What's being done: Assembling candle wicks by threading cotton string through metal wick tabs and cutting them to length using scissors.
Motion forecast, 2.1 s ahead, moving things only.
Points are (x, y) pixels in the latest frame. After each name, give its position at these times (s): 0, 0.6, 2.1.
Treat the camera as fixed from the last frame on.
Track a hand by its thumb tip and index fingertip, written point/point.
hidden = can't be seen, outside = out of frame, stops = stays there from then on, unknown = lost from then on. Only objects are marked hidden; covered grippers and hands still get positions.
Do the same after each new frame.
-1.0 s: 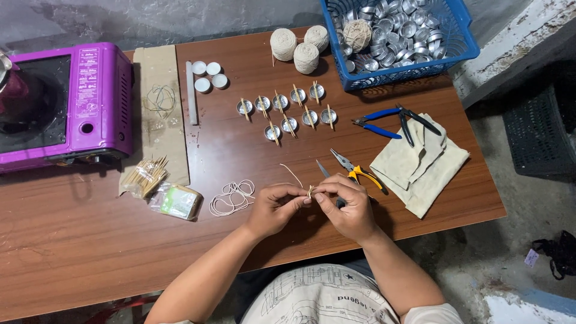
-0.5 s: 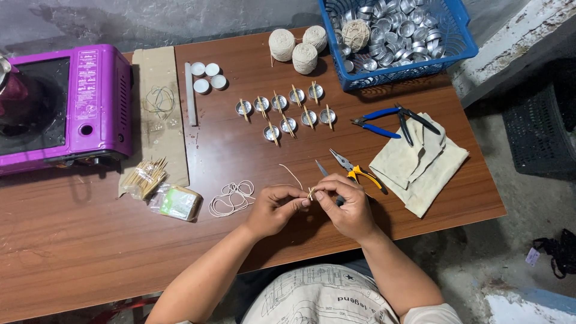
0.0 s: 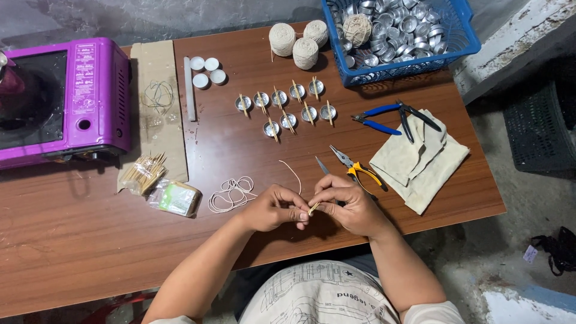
small wooden stick with short cotton wick: (313, 209) (301, 179) hidden
left hand: (309, 219)/(311, 214) (300, 187)/(300, 180) (311, 193)/(309, 191)
right hand: (314, 203)/(308, 205) (318, 186)/(312, 180) (313, 189)/(312, 187)

